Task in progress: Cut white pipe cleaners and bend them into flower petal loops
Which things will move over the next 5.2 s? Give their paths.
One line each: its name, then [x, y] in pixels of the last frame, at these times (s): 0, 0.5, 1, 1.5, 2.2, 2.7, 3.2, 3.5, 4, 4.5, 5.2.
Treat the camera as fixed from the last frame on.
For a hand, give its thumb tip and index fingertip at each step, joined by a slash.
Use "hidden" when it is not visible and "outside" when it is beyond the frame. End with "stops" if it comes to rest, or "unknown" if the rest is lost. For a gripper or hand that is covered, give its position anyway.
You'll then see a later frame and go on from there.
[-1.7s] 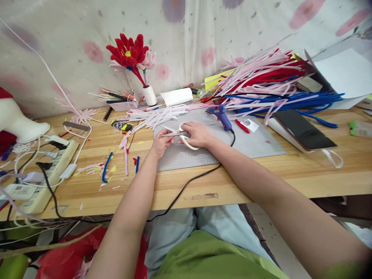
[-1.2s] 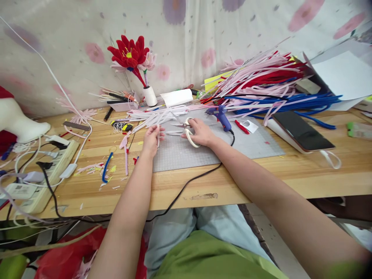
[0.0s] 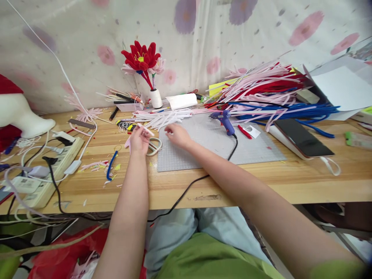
white pipe cleaner bundle: [145, 129] [174, 137] [174, 133] [177, 135] [174, 133] [176, 132] [178, 128] [181, 129] [184, 128] [177, 130] [174, 130]
folded white pipe cleaner: hidden [182, 133] [182, 135] [181, 136] [181, 132] hidden hidden hidden hidden [183, 141] [183, 139]
left hand: [145, 126]/[142, 126] [173, 133]/[173, 131] [177, 134]/[173, 130] [178, 133]/[176, 130] [176, 133]/[173, 128] [178, 135]/[177, 128] [179, 132]/[176, 126] [179, 132]/[181, 132] [179, 132]/[181, 131] [173, 129]/[176, 127] [171, 126]/[173, 128]
right hand: [167, 135]/[165, 132] [189, 133]/[188, 132] [186, 134]/[186, 134] [185, 137]/[185, 137] [185, 136]/[187, 135] [180, 133]/[183, 134] [178, 134]/[182, 133] [179, 135]/[180, 134] [184, 129]/[184, 129] [182, 145]/[182, 147] [180, 134]/[178, 133]

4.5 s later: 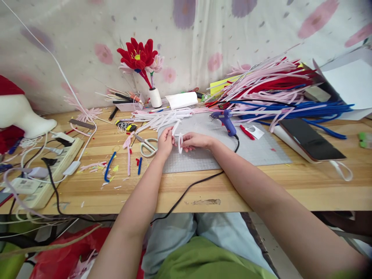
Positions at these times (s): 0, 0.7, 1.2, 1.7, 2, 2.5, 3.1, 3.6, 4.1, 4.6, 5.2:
white pipe cleaner bundle: [176, 131] [173, 131] [166, 131] [173, 135] [172, 135] [179, 135] [180, 135] [182, 133] [179, 135] [176, 133] [176, 133]
left hand: [172, 130]/[175, 127] [170, 127]/[172, 129] [165, 127]/[164, 131] [172, 132]/[172, 132] [170, 131]/[170, 132] [180, 133]/[179, 134] [179, 134]/[178, 134] [178, 137]/[177, 135] [179, 141]/[178, 135] [179, 137]/[175, 131] [175, 133]/[172, 132]
right hand: [180, 147]/[181, 149] [179, 135]/[177, 134] [190, 137]/[187, 136] [189, 134]/[189, 133] [187, 133]/[188, 132] [184, 130]/[187, 126] [184, 130]/[185, 124] [186, 126]/[190, 123] [184, 132]/[180, 130] [183, 132]/[175, 132] [184, 133]/[179, 131]

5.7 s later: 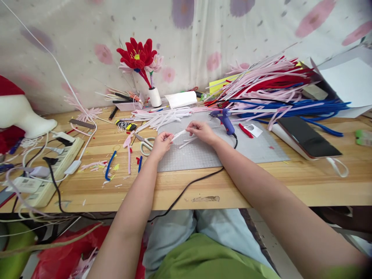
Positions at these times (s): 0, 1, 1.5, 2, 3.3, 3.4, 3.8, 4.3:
white pipe cleaner bundle: [179, 135] [181, 134] [181, 134] [172, 130] [187, 131] [186, 131] [184, 131] [185, 127]
left hand: [175, 134]/[172, 137] [177, 133]/[170, 139] [176, 130]/[170, 137] [180, 131]/[177, 132] [184, 136]/[187, 140] [186, 135]/[187, 136] [188, 134]/[182, 130] [182, 131]/[183, 135]
right hand: [186, 128]/[188, 132] [189, 129]/[194, 131] [190, 129]/[195, 131] [178, 133]/[181, 135] [186, 121]/[184, 123] [185, 121]/[183, 123] [183, 128]/[182, 125] [184, 124]/[184, 122]

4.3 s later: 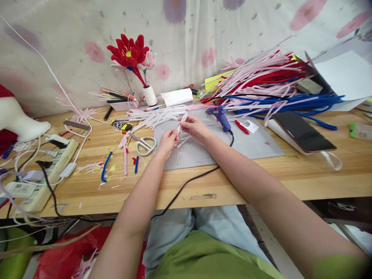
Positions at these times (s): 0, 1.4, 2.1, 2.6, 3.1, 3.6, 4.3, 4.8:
white pipe cleaner bundle: [180, 126] [180, 130] [181, 127] [182, 127] [168, 128] [166, 128] [171, 133] [175, 131]
folded white pipe cleaner: [184, 141] [184, 141] [184, 141] [184, 141] [184, 141] [174, 127] [180, 127] [182, 124]
left hand: [178, 130]/[179, 134] [180, 128]/[182, 131] [183, 128]/[182, 131] [185, 128]/[183, 132] [170, 123]/[170, 127] [176, 132]/[172, 132] [173, 130]/[176, 131] [174, 132]/[175, 130]
right hand: [179, 123]/[179, 121] [178, 121]/[180, 121] [180, 117]/[183, 118] [181, 118]/[184, 119] [188, 138]/[188, 133] [181, 131]/[181, 129] [184, 120]/[187, 121] [186, 115]/[192, 116]

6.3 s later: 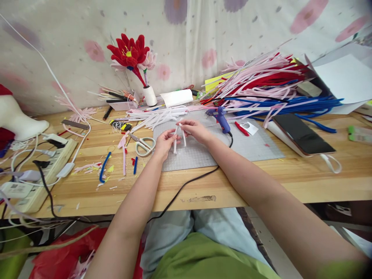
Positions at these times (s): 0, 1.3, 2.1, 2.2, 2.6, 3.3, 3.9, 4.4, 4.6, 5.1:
folded white pipe cleaner: [183, 133] [182, 128] [179, 130] [178, 130] [178, 132] [177, 132] [178, 139] stops
left hand: [179, 134]/[176, 130] [182, 135]/[179, 133] [176, 131]/[175, 132] [175, 130]/[174, 132] [177, 131]/[176, 133] [173, 131]/[173, 134] [179, 130]/[175, 132] [171, 126]/[169, 130] [170, 126]/[168, 130] [175, 130]/[174, 131]
right hand: [181, 127]/[179, 125] [189, 117]/[193, 118] [181, 131]/[180, 126] [181, 131]/[181, 127] [179, 129]/[180, 127] [180, 130]/[181, 128] [175, 137]/[178, 137] [173, 139]/[174, 138] [174, 138]/[173, 139] [176, 135]/[176, 135]

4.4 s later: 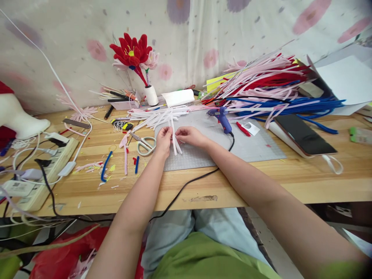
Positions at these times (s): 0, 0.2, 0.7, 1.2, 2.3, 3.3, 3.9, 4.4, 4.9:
white pipe cleaner bundle: [174, 137] [174, 137] [176, 136] [172, 135] [183, 128] [188, 128] [183, 128] [180, 135] [181, 134]
left hand: [173, 125]/[171, 130] [172, 125]/[170, 129] [177, 129]/[176, 131] [173, 127]/[171, 130] [183, 135]/[186, 137] [188, 131]/[189, 137] [185, 127]/[184, 131] [180, 132]/[182, 134] [182, 133]/[182, 136]
right hand: [175, 138]/[176, 138] [176, 137]/[175, 138] [178, 134]/[177, 135] [174, 136]/[177, 138] [181, 123]/[183, 127] [188, 120]/[189, 123] [179, 122]/[181, 125] [181, 127]/[181, 123] [180, 132]/[180, 128]

